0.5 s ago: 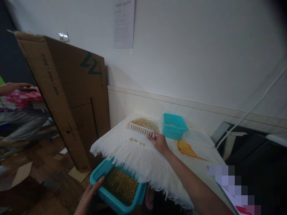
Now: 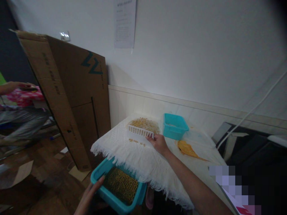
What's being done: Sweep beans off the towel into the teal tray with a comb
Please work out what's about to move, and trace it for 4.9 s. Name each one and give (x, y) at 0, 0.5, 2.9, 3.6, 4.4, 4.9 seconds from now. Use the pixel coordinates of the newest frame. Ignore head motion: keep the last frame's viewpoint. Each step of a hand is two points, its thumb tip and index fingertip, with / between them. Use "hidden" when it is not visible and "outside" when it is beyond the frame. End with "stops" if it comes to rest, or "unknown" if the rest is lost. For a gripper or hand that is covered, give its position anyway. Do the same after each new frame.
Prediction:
white plastic comb: (141, 134) (139, 136) (135, 140) (131, 144) (138, 140) (158, 143)
right hand: (146, 136)/(151, 143) (145, 138)/(149, 144) (141, 143)/(145, 149) (137, 147)/(134, 150) (141, 138)/(143, 139) (164, 145)/(163, 146)

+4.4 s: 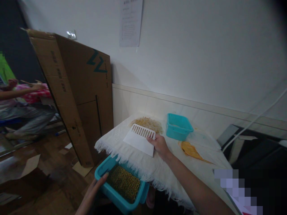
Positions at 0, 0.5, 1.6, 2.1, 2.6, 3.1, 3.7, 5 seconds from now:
white plastic comb: (141, 139) (162, 143) (149, 165) (153, 148) (149, 146) (151, 143) (147, 141) (144, 134)
right hand: (144, 137)/(146, 139) (168, 145)/(166, 145) (160, 168)/(156, 167) (160, 152)/(159, 155) (156, 149)/(155, 151) (157, 148)/(156, 149) (152, 144)/(151, 145) (148, 135)/(148, 137)

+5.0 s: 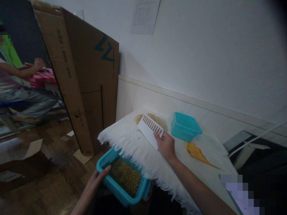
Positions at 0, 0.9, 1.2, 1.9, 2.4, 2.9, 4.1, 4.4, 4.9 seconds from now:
white plastic comb: (150, 130) (148, 131) (146, 131) (139, 141) (160, 136) (177, 138) (168, 139) (165, 141) (152, 166)
left hand: (110, 163)/(109, 163) (111, 163)/(110, 162) (109, 162)/(108, 164) (110, 162)/(109, 163) (111, 162)/(110, 163) (111, 163)/(109, 161) (111, 164)/(109, 161) (112, 164)/(111, 163) (117, 164)/(115, 164)
right hand: (155, 132)/(154, 134) (153, 134)/(152, 136) (151, 134)/(150, 136) (146, 141)/(145, 141) (168, 140)/(166, 142) (186, 138)/(184, 137) (176, 140)/(173, 139) (173, 146)/(171, 142) (163, 177)/(153, 168)

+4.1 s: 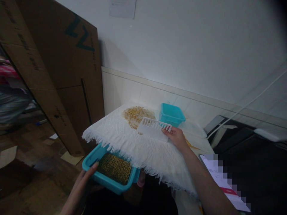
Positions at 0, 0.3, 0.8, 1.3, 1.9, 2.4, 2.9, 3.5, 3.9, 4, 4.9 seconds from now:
white plastic comb: (155, 130) (152, 132) (138, 157) (155, 130) (154, 132) (151, 133) (141, 151) (161, 132) (161, 132) (161, 131) (155, 134)
teal tray with beans: (111, 169) (112, 169) (118, 171) stops
left hand: (99, 162)/(97, 159) (100, 162)/(99, 161) stops
right hand: (162, 130)/(160, 129) (159, 136)/(158, 132) (149, 165)/(139, 159) (160, 135)/(158, 134) (159, 137)/(157, 138) (156, 137)/(155, 140) (148, 153)/(143, 152) (167, 136)/(166, 135) (167, 135)/(166, 135) (167, 135)/(166, 134) (161, 137)/(161, 138)

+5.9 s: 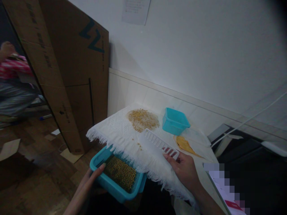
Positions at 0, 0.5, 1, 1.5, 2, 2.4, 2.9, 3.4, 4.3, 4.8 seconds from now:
white plastic comb: (158, 148) (157, 141) (156, 135) (153, 135) (148, 142) (147, 148) (151, 131) (150, 131) (145, 130) (143, 132)
right hand: (165, 153)/(161, 151) (163, 148)/(159, 145) (162, 140)/(160, 140) (160, 139)/(157, 140) (154, 145)/(151, 143) (155, 151)/(151, 149) (156, 136)/(155, 138) (155, 137)/(153, 137) (149, 136)/(148, 137) (148, 136)/(146, 138)

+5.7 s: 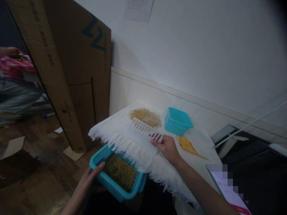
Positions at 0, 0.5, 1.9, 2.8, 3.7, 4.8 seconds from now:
white plastic comb: (145, 135) (153, 123) (152, 126) (154, 130) (166, 145) (159, 148)
teal tray with beans: (118, 172) (117, 172) (117, 172) (117, 173) (123, 175) (122, 174)
left hand: (105, 159)/(104, 160) (104, 161)/(103, 159) (105, 161)/(104, 160) (106, 160)/(105, 160) (112, 161)/(108, 157) (110, 162)/(108, 158)
right hand: (149, 140)/(147, 137) (158, 124)/(160, 124) (157, 130)/(157, 130) (162, 134)/(160, 134) (174, 151)/(170, 150) (168, 153)/(165, 155)

